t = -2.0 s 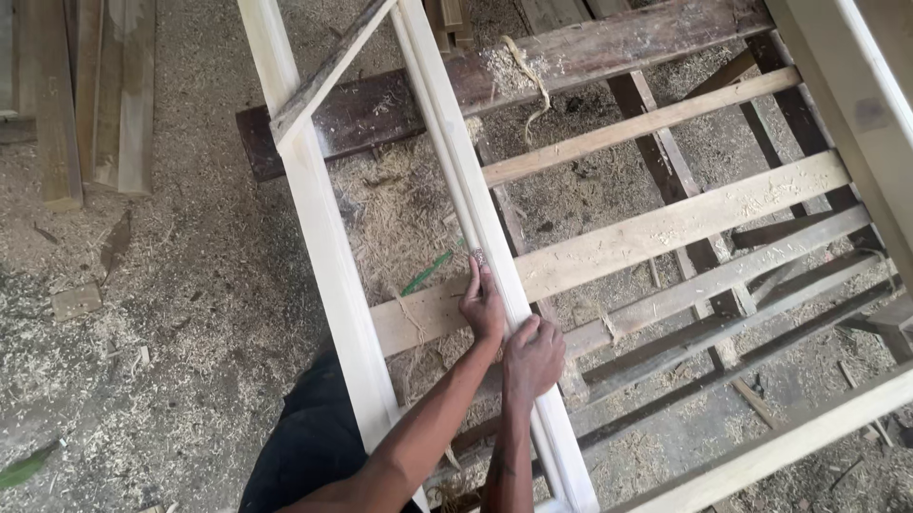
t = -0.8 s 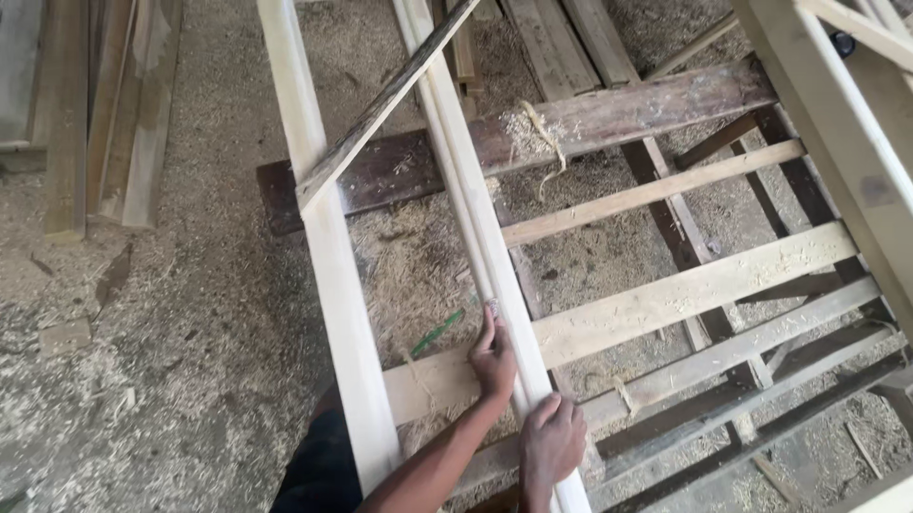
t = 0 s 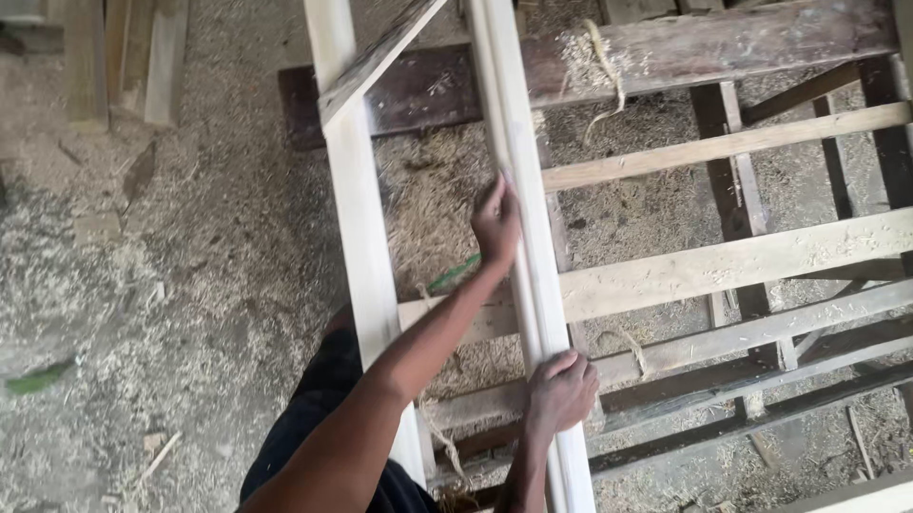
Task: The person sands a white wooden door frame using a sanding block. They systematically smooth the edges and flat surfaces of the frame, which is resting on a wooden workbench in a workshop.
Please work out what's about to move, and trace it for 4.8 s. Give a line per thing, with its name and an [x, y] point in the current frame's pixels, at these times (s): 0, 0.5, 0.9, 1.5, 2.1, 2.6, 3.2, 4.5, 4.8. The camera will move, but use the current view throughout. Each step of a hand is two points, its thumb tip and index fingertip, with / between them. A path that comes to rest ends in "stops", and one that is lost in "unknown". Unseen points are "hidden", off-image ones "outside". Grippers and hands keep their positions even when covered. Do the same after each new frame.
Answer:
small folded sandpaper block: [505, 177] [492, 83] [494, 115] [485, 70] [499, 131] [503, 147] [510, 198] [396, 358] [296, 322]
left hand: [510, 189]/[507, 176] [496, 91]/[495, 82] [504, 126]/[502, 115] [491, 74]/[493, 68] [505, 148]/[495, 124] [509, 168]/[497, 141] [516, 213]/[504, 183] [393, 348]/[420, 349] [290, 320]/[325, 342]
right hand: [576, 354]/[573, 358] [573, 355]/[564, 367] [574, 349]/[571, 358] [572, 355]/[569, 360] [574, 352]/[566, 361] [574, 356]/[569, 362] [572, 351]/[570, 356] [334, 422]/[378, 370] [238, 397]/[275, 337]

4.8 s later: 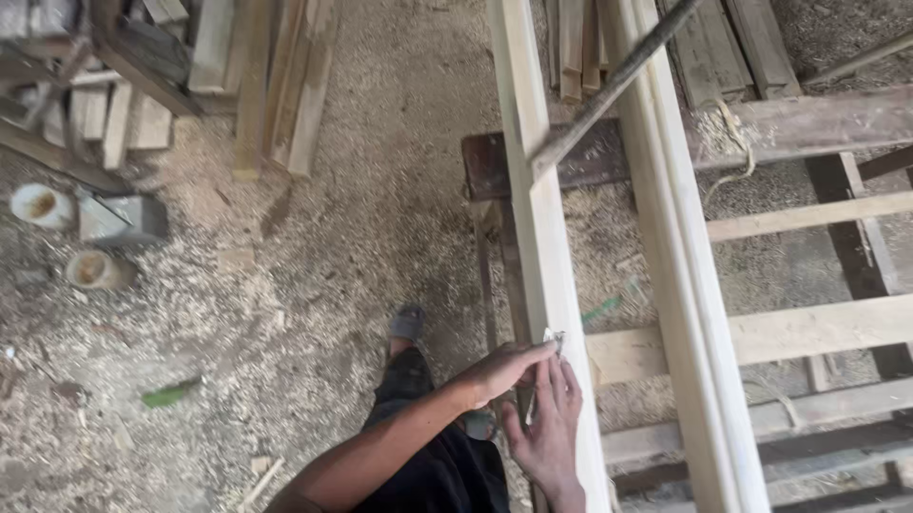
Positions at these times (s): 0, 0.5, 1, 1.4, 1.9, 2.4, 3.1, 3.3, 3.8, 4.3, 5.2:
small folded sandpaper block: [552, 342] [406, 192] [524, 76] [573, 13] outside outside outside outside outside outside outside
left hand: [549, 340]/[562, 362] [392, 200]/[408, 227] [359, 118]/[378, 149] outside outside outside outside outside outside outside outside
right hand: [507, 402]/[544, 352] [400, 223]/[412, 188] [504, 104]/[527, 66] [565, 7]/[585, 17] outside outside outside outside/[602, 5] outside outside outside

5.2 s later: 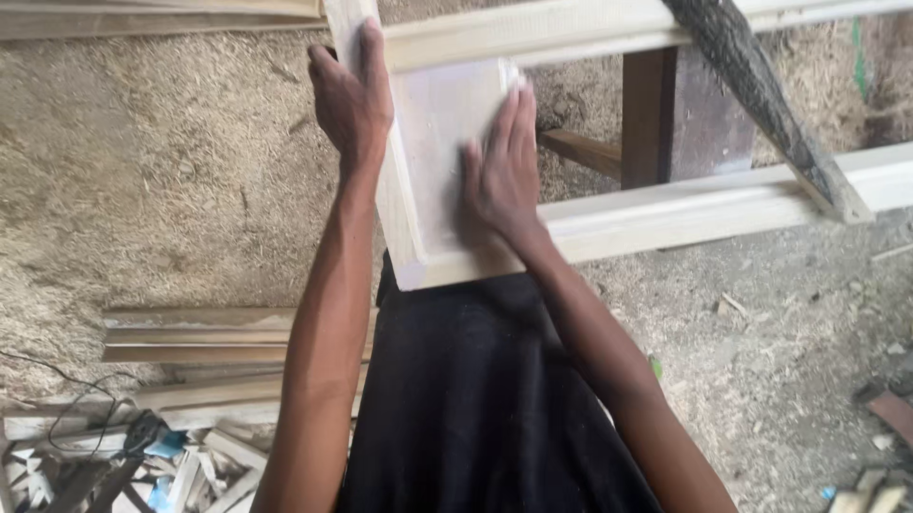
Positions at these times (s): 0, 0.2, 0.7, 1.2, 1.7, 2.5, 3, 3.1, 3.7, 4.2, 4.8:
small folded sandpaper block: [516, 86] [519, 137] [506, 77] [516, 119] [513, 97] [524, 151] [539, 142] [533, 124] [527, 103] [526, 87] [524, 95]
left hand: [368, 26]/[338, 47] [366, 22]/[336, 43] [370, 32]/[336, 51] [368, 28]/[335, 49] [374, 35]/[335, 54] [367, 25]/[326, 44] [374, 23]/[327, 33] [374, 20]/[333, 49] [369, 25]/[338, 56] [374, 41]/[343, 68] [373, 39]/[343, 64]
right hand: [470, 149]/[516, 101] [472, 173]/[517, 127] [478, 143]/[505, 93] [504, 160]/[509, 112] [505, 155]/[510, 108] [511, 159]/[522, 156] [522, 137]/[541, 119] [514, 110]/[528, 111] [510, 94]/[529, 108] [513, 83]/[528, 101] [511, 86]/[525, 99]

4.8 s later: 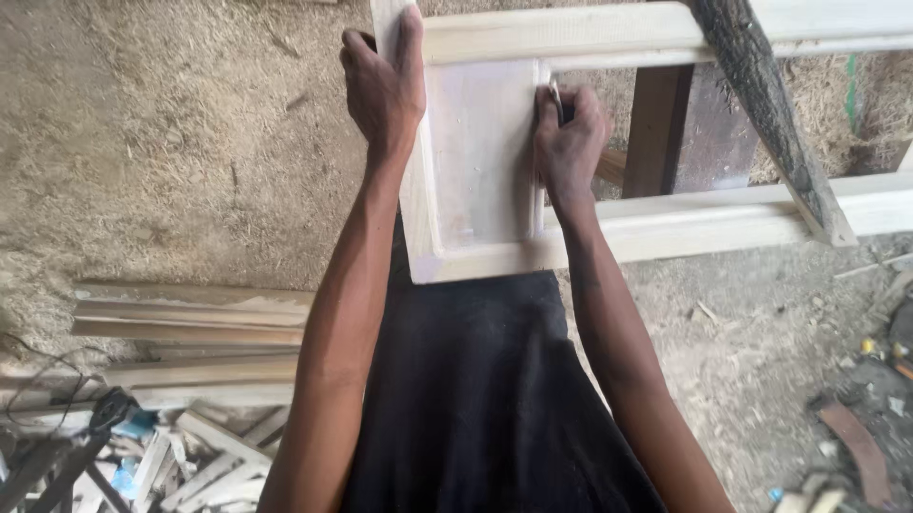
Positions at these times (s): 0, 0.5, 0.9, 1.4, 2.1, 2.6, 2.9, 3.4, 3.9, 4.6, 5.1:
small folded sandpaper block: [555, 100] [557, 75] [554, 102] [558, 91] [561, 106] [559, 102] [562, 102] [563, 90] [560, 105] [554, 95] [554, 104]
left hand: [413, 31]/[376, 52] [417, 30]/[377, 49] [413, 19]/[373, 42] [417, 36]/[376, 56] [411, 18]/[366, 37] [409, 14]/[365, 28] [414, 24]/[367, 29] [410, 13]/[370, 29] [408, 18]/[371, 37] [411, 32]/[371, 48] [409, 30]/[370, 44]

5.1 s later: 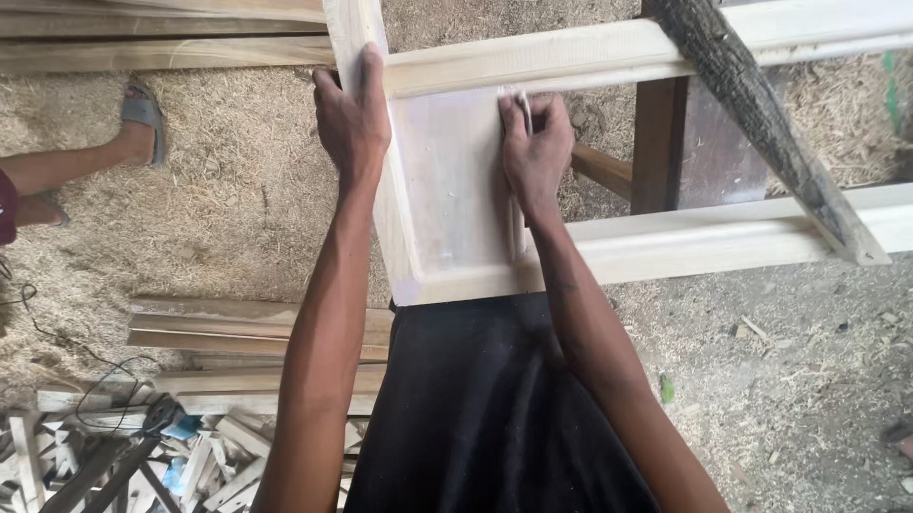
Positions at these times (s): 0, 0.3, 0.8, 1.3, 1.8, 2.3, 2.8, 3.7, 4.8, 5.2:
small folded sandpaper block: [524, 111] [525, 116] [528, 105] [530, 161] [523, 131] [529, 128] [532, 157] [533, 164] [518, 152] [518, 135]
left hand: [368, 49]/[340, 63] [365, 36]/[331, 47] [365, 45]/[344, 65] [368, 35]/[339, 55] [369, 42]/[329, 56] [367, 48]/[326, 56] [363, 41]/[341, 57] [359, 38]/[325, 48] [364, 42]/[345, 61] [365, 46]/[346, 62]
right hand: [508, 93]/[525, 113] [509, 95]/[526, 116] [515, 105]/[531, 121] [514, 150]/[529, 162] [509, 120]/[525, 133] [514, 127]/[528, 140] [516, 138]/[525, 149] [519, 154]/[525, 166] [527, 136]/[524, 130] [528, 120]/[522, 115]

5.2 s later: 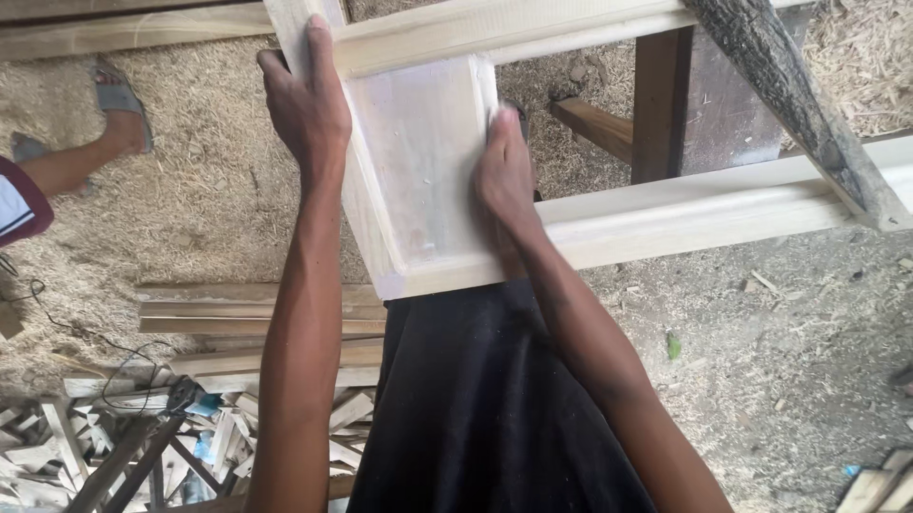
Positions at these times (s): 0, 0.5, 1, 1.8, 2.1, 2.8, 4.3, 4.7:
small folded sandpaper block: [498, 118] [496, 89] [503, 133] [498, 113] [506, 129] [499, 120] [490, 86] [491, 87]
left hand: [315, 31]/[301, 50] [314, 34]/[300, 52] [315, 25]/[299, 43] [311, 26]/[299, 47] [311, 9]/[299, 33] [318, 22]/[305, 45] [318, 23]/[283, 49] [319, 34]/[296, 65]
right hand: [507, 102]/[502, 94] [514, 96]/[488, 108] [510, 117]/[485, 125] [509, 94]/[494, 101] [518, 103]/[490, 127] [506, 105]/[490, 119] [501, 79]/[482, 89] [503, 83]/[485, 119]

